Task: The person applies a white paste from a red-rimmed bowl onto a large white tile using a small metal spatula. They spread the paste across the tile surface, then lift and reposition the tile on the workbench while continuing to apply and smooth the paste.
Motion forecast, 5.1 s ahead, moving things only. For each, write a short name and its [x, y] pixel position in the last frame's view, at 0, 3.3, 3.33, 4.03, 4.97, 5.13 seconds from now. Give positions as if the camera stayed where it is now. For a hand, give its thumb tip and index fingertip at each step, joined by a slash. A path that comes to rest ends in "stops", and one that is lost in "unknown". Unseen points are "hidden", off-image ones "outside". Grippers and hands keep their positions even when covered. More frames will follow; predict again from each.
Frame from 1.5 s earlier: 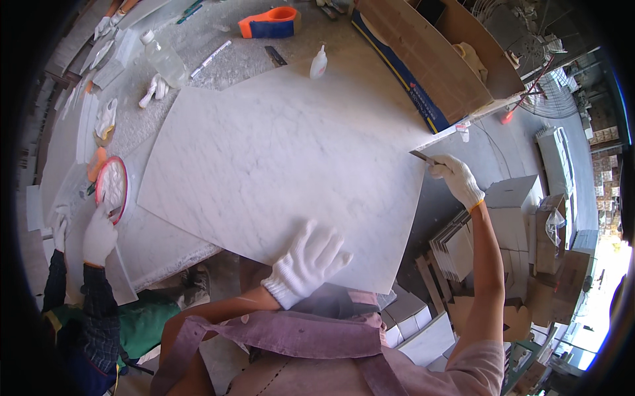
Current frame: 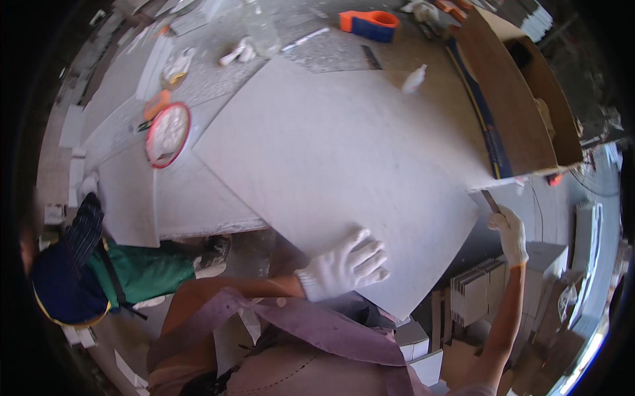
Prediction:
left hand: [366, 272]/[385, 268] [229, 236]/[228, 208] [229, 236]/[228, 208] [336, 234]/[345, 213] [331, 148]/[332, 118] [360, 235]/[377, 205]
right hand: [496, 217]/[492, 209] [154, 372]/[157, 358] [151, 375]/[154, 360] outside [433, 274]/[424, 269] [434, 269]/[418, 265]

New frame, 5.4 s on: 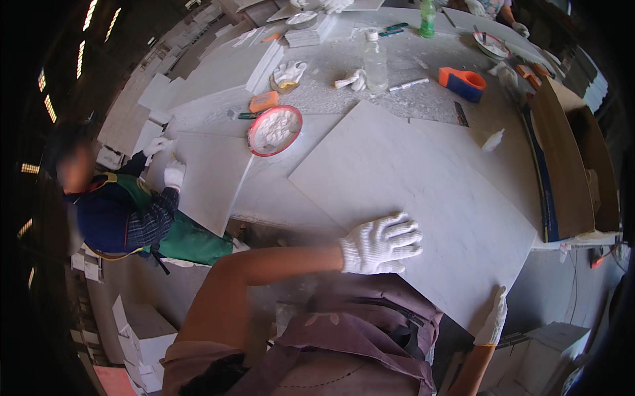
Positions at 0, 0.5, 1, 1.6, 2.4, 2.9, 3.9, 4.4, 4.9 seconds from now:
small folded sandpaper piece: [231, 113] [231, 113] [231, 113] [216, 107] [304, 176] [295, 177] [310, 197] [331, 206] [349, 202]
left hand: [398, 268]/[417, 247] [227, 123]/[222, 121] [242, 116]/[236, 109] [218, 110]/[215, 106] [290, 185]/[294, 176] [290, 189]/[296, 183] [302, 202]/[293, 198] [313, 220]/[328, 211] [330, 204]/[337, 199]
right hand: [507, 288]/[493, 285] [511, 278]/[496, 277] [515, 286]/[500, 286] [511, 284]/[497, 284] [521, 271]/[523, 269] [522, 263]/[521, 264] stops

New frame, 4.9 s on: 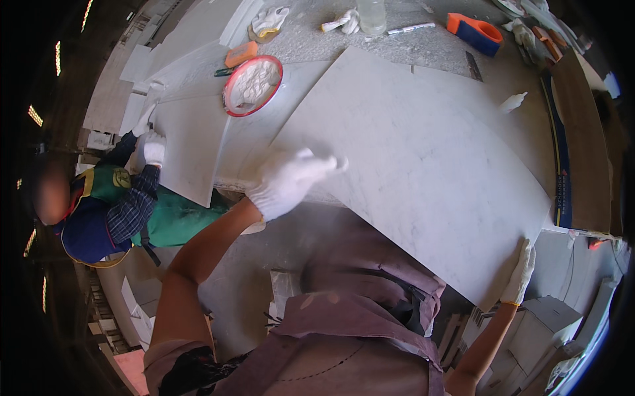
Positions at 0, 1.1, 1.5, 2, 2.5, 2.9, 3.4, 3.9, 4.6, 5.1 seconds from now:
small folded sandpaper piece: [342, 164] [373, 71] [407, 163] [424, 251] [408, 237] [534, 205] [517, 189] [429, 196] [373, 135] [276, 40]
left hand: [319, 168]/[327, 162] [372, 73]/[355, 69] [393, 160]/[398, 155] [412, 243]/[422, 243] [393, 223]/[405, 222] [365, 181]/[374, 159] [372, 193]/[376, 174] [394, 197]/[393, 161] [329, 155]/[320, 139] [327, 157]/[321, 144]
right hand: [529, 243]/[525, 239] [526, 250]/[520, 247] [526, 251]/[542, 248] [404, 263]/[422, 222] [416, 250]/[418, 228] [531, 228]/[537, 217] [518, 212]/[522, 204] [442, 213]/[438, 202] [388, 140]/[382, 128] [330, 63]/[335, 31]

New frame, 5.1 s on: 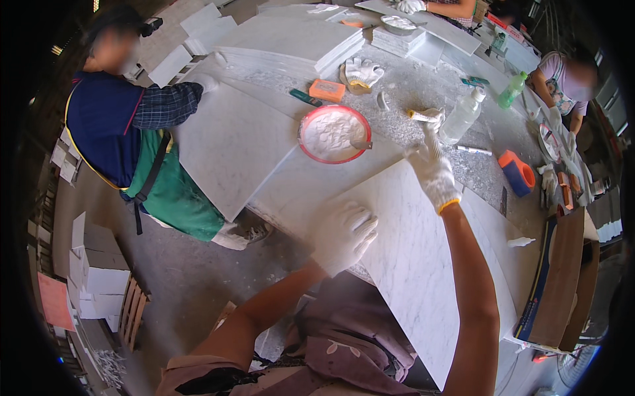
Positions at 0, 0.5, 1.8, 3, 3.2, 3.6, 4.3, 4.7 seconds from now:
left hand: [373, 234]/[376, 222] [371, 232]/[374, 221] [356, 201]/[359, 182] [357, 200]/[354, 182] [360, 198]/[360, 180] [366, 197]/[362, 173] [399, 168]/[387, 143] [406, 163]/[395, 160]
right hand: [411, 156]/[427, 129] [458, 311]/[469, 292] [472, 366]/[461, 355] [463, 375]/[452, 367] [469, 368]/[460, 363] [467, 367]/[461, 363] [461, 361]/[459, 357] [458, 359]/[455, 357]

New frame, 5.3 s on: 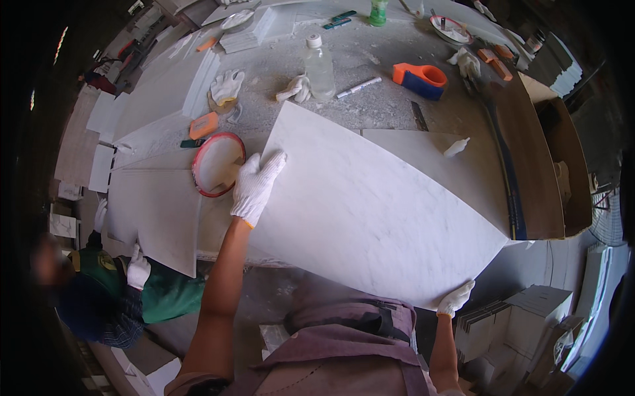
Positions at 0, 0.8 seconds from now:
large white marble tile: [372, 208] [367, 222]
left hand: [279, 157]/[277, 162] [281, 175]/[266, 175]
right hand: [471, 284]/[470, 279] [478, 267]/[471, 266]

